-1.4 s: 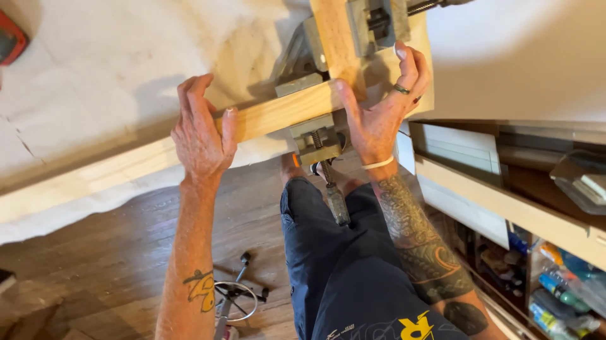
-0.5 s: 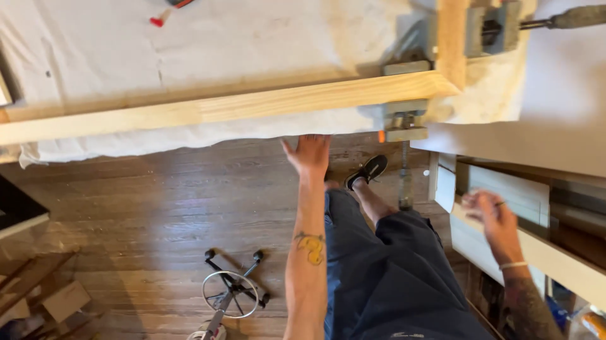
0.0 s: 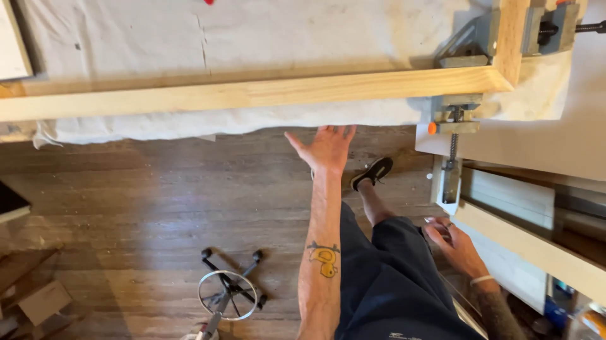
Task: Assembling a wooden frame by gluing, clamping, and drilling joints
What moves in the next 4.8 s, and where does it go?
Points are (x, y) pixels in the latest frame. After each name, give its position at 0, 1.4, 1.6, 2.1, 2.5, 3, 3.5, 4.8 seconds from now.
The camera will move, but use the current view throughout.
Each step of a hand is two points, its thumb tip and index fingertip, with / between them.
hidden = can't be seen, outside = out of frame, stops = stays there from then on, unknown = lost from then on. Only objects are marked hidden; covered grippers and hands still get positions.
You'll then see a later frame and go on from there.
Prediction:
long mitered pine board: (237, 94) (237, 94) (237, 94) (237, 94) (237, 94) (237, 94) (237, 94) (237, 140)
left hand: (292, 142)/(325, 119) (219, 223)/(256, 202) (259, 243)/(278, 208) (187, 199)/(186, 155) (245, 235)/(239, 193) (308, 148)/(311, 131) (528, 236)/(541, 211) (385, 113)/(379, 89)
right hand: (426, 231)/(431, 221) (284, 172)/(269, 166) (246, 190)/(224, 172) (191, 320)/(203, 230) (236, 216)/(243, 154) (362, 283)/(351, 241) outside/(597, 144) (426, 173)/(434, 184)

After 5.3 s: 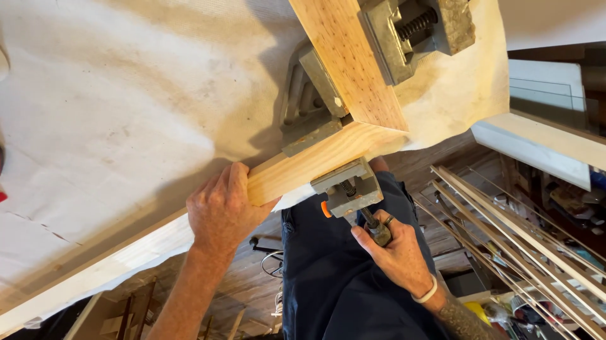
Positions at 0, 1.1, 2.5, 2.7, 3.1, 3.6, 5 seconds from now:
long mitered pine board: (175, 229) (176, 229) (170, 233) (170, 235) (170, 238) (172, 247) (172, 247)
corner clamp screw handle: (378, 230) (387, 242) (387, 242) (387, 242) (387, 242) (387, 242) (386, 235)
left hand: (275, 182)/(241, 186) (280, 181)/(243, 184) (281, 184)/(245, 178) (281, 184)/(245, 179) (282, 185)/(245, 181) (287, 200)/(243, 183) (409, 217)/(399, 237)
right hand: (354, 229)/(379, 244) (401, 130)/(401, 100) (410, 126)/(395, 130) (409, 126)/(394, 128) (409, 129)/(395, 130) (409, 128)/(395, 130) (417, 125)/(408, 132)

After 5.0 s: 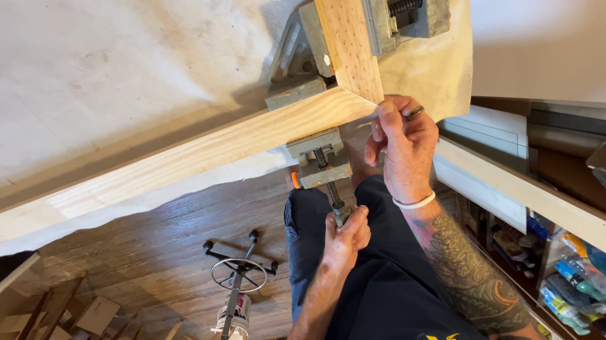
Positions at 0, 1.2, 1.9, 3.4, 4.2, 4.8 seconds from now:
long mitered pine board: (175, 162) (146, 167) (146, 167) (132, 170) (119, 177) (130, 176)
left hand: (366, 209)/(354, 226) (257, 135)/(230, 122) (259, 139)/(231, 121) (263, 141)/(224, 125) (259, 144)/(222, 122) (249, 135)/(219, 120)
right hand: (385, 103)/(377, 111) (379, 103)/(371, 105) (379, 103)/(371, 104) (385, 100)/(429, 91) (344, 151)/(360, 106) (374, 144)/(431, 98)

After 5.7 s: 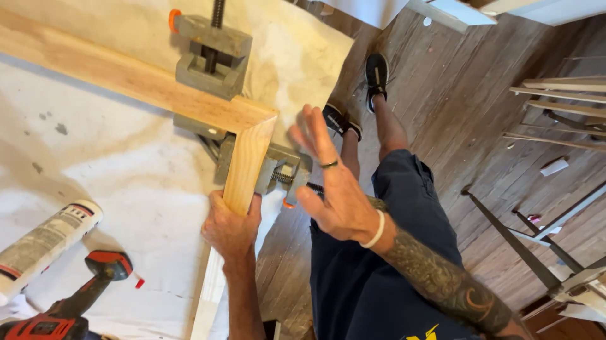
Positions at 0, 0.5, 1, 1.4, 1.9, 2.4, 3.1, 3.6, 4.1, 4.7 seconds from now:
long mitered pine board: (215, 269) (212, 273) (213, 272) (212, 272) (210, 276) (210, 271) (210, 271) (211, 271) (209, 274) (205, 277)
right hand: (295, 186)/(318, 107) (305, 183)/(320, 110) (371, 133)/(330, 109) (376, 117)/(311, 96) (314, 98)/(307, 137) (277, 127)/(290, 163) (290, 152)/(299, 84) (268, 161)/(291, 95) (234, 134)/(268, 64) (273, 111)/(277, 104)

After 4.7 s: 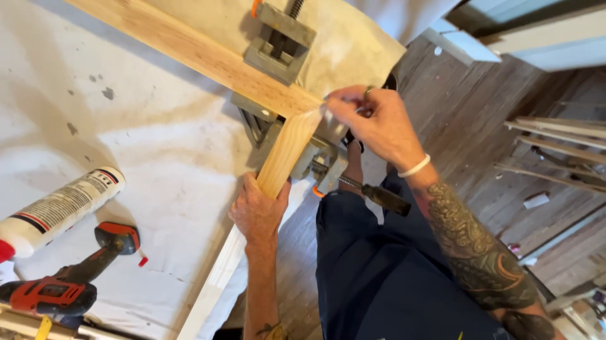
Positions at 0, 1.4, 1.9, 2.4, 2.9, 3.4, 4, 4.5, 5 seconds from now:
long mitered pine board: (227, 260) (223, 267) (228, 263) (222, 267) (221, 268) (216, 275) (226, 258) (228, 252) (238, 250)
corner clamp screw handle: (386, 199) (386, 199) (386, 199) (378, 195) (376, 195) (375, 194) (390, 192) (383, 187) (393, 203)
left hand: (287, 184)/(261, 184) (290, 182)/(261, 183) (288, 184)/(261, 184) (291, 181)/(260, 181) (290, 181)/(261, 181) (300, 182)/(262, 183) (297, 176)/(265, 180) (295, 174)/(265, 179) (307, 183)/(266, 179)
right hand: (330, 105)/(332, 100) (298, 123)/(325, 118) (349, 104)/(338, 116) (359, 202)/(381, 194) (352, 198)/(380, 203) (354, 205)/(385, 218) (365, 202)/(389, 210) (363, 203)/(386, 209) outside

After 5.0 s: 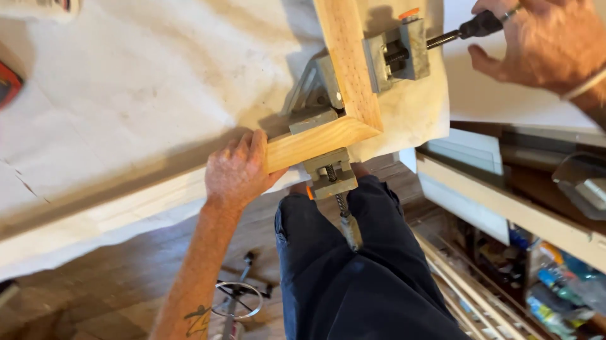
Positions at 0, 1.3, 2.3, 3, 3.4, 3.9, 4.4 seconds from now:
long mitered pine board: (170, 191) (201, 182) (209, 182) stops
corner clamp screw handle: (483, 25) (488, 23) (488, 12) stops
left hand: (288, 169)/(256, 138) (292, 148)/(256, 152) (392, 129)/(390, 129) (391, 127)/(388, 132) (391, 126)/(388, 135) (391, 127)/(391, 140) (388, 129)/(392, 132)
right hand: (469, 45)/(491, 15) (473, 40)/(481, 21) (468, 29)/(499, 16) (470, 30)/(491, 6) (478, 27)/(494, 6) (476, 31)/(505, 14) (479, 30)/(506, 17)

